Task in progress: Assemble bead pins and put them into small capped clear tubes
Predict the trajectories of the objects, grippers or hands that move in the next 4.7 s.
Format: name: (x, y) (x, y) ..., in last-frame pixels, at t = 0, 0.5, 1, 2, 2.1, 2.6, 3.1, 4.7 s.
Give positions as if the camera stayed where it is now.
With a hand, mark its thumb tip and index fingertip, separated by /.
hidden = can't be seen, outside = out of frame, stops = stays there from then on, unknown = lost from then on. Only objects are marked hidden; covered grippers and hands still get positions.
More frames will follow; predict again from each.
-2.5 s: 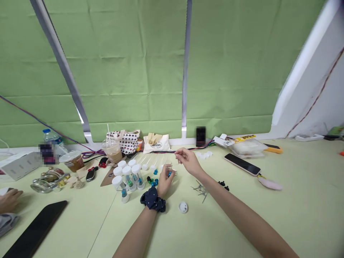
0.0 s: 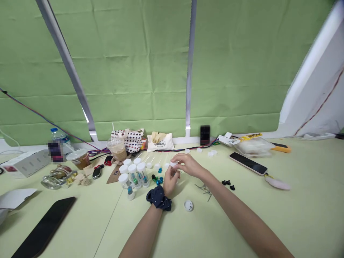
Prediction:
clear tube with blue bead pin: (173, 172) (173, 173) (172, 173) (174, 172) (174, 173) (181, 168) (135, 201) (135, 194)
white tube cap: (174, 164) (174, 164) (173, 165) (174, 165) (174, 165) (182, 159) (134, 188) (130, 182)
left hand: (180, 170)/(179, 170) (180, 170)/(180, 168) (179, 172)/(173, 161) (178, 170)/(174, 162) (179, 170)/(174, 162) (183, 175)/(178, 164) unknown
right hand: (175, 166)/(171, 164) (176, 167)/(172, 163) (174, 172)/(172, 162) (175, 172)/(174, 164) (174, 171)/(175, 164) (181, 163)/(183, 157) (132, 199)/(133, 186) (178, 176)/(174, 171)

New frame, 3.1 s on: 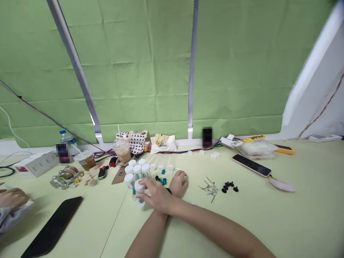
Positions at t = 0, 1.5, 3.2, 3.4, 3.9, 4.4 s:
blue bead: hidden hidden (169, 182) (170, 179) (179, 181) (186, 187)
right hand: (138, 197)/(138, 185) (182, 176)/(178, 171) (209, 186)/(207, 185) (210, 186)/(207, 187) (209, 183)/(206, 186) (205, 175)/(204, 175)

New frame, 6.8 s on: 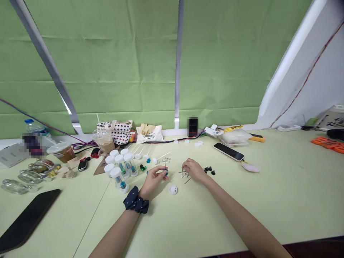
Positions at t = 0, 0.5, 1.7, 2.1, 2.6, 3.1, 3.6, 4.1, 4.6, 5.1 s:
blue bead: (166, 173) (166, 173) (157, 169) (159, 170) stops
thin metal pin: (165, 164) (165, 164) (155, 159) (157, 161) (160, 161) stops
thin metal pin: hidden hidden hidden hidden (173, 174) (176, 183) (176, 185) (176, 185) (176, 183) (177, 182)
left hand: (167, 171)/(169, 169) (167, 171)/(168, 169) (157, 165)/(157, 163) (159, 167)/(160, 165) (161, 167)/(162, 167) stops
right hand: (186, 168)/(183, 170) (190, 171)/(188, 171) (163, 165)/(162, 165) (171, 175)/(170, 177) (176, 171)/(173, 175) (175, 182)/(178, 184) (176, 183)/(177, 186) (176, 184)/(177, 186) (177, 185)/(178, 187) (182, 185)/(182, 189)

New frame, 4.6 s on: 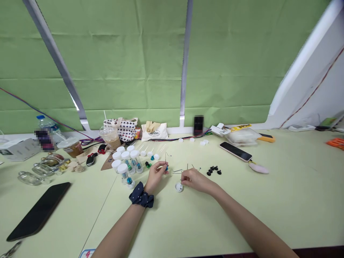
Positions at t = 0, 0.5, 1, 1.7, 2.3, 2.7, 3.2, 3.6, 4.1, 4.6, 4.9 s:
blue bead: (166, 169) (166, 168) (167, 169) (167, 169) (167, 169) (167, 169) (166, 169) (167, 169) (172, 170) (175, 174) (175, 173)
thin metal pin: (166, 159) (166, 159) (166, 159) (166, 159) (166, 159) (166, 159) (166, 159) (165, 159) (170, 162) (174, 165) (174, 165)
thin metal pin: (182, 181) (183, 180) (183, 179) (184, 178) (184, 177) (183, 178) (181, 175) (179, 173) (177, 170) stops
left hand: (167, 165)/(168, 164) (167, 165)/(168, 164) (167, 165)/(168, 165) (167, 166)/(169, 165) (167, 166)/(168, 165) (167, 165)/(168, 165) (167, 165)/(168, 165) (167, 165)/(168, 164) (170, 168)/(173, 166) (173, 171)/(176, 169) (175, 174)/(176, 169)
right hand: (183, 183)/(184, 185) (188, 183)/(188, 187) (187, 184)/(185, 186) (189, 182)/(188, 186) (193, 182)/(190, 187) (188, 184)/(185, 187) (191, 187)/(185, 189) (194, 185)/(184, 188) (187, 172)/(177, 170) (184, 174)/(176, 170) (183, 173)/(176, 171)

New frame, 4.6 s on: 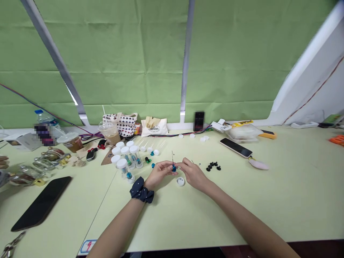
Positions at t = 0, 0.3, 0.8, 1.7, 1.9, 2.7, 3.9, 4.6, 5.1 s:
left hand: (172, 167)/(176, 165) (174, 169)/(175, 165) (175, 171)/(174, 167) (176, 170)/(177, 164) (175, 169)/(177, 164) (176, 172)/(175, 166) (178, 174)/(176, 169) stops
right hand: (183, 169)/(175, 166) (183, 169)/(175, 167) (182, 167)/(176, 166) (182, 166)/(176, 165) (182, 167)/(175, 166) (181, 167)/(180, 169) (180, 168)/(181, 172) (181, 167)/(179, 170) (180, 167)/(182, 173)

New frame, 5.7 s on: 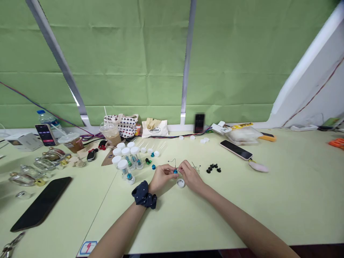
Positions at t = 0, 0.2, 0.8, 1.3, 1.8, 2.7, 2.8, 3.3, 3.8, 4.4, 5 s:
blue bead: (175, 171) (176, 171) (175, 171) (174, 169) (174, 170) (169, 164) (169, 164) (169, 163) (173, 165) stops
thin metal pin: (175, 163) (175, 164) (176, 164) (178, 168) (178, 169) (164, 164) (165, 164) (167, 164) (170, 165) stops
left hand: (179, 176)/(177, 172) (179, 176)/(178, 172) (179, 175)/(178, 171) (176, 172)/(177, 168) (176, 172)/(177, 170) (170, 164)/(170, 164) (170, 164)/(171, 162) (168, 163)/(170, 159) (172, 167)/(173, 164) (173, 169)/(174, 165) (174, 169)/(175, 166)
right hand: (181, 169)/(180, 173) (181, 169)/(180, 172) (180, 169)/(180, 173) (180, 170)/(183, 173) (180, 171)/(182, 175) (202, 168)/(203, 168) (205, 168)/(206, 167) (202, 164)/(198, 164) (183, 166)/(182, 165) stops

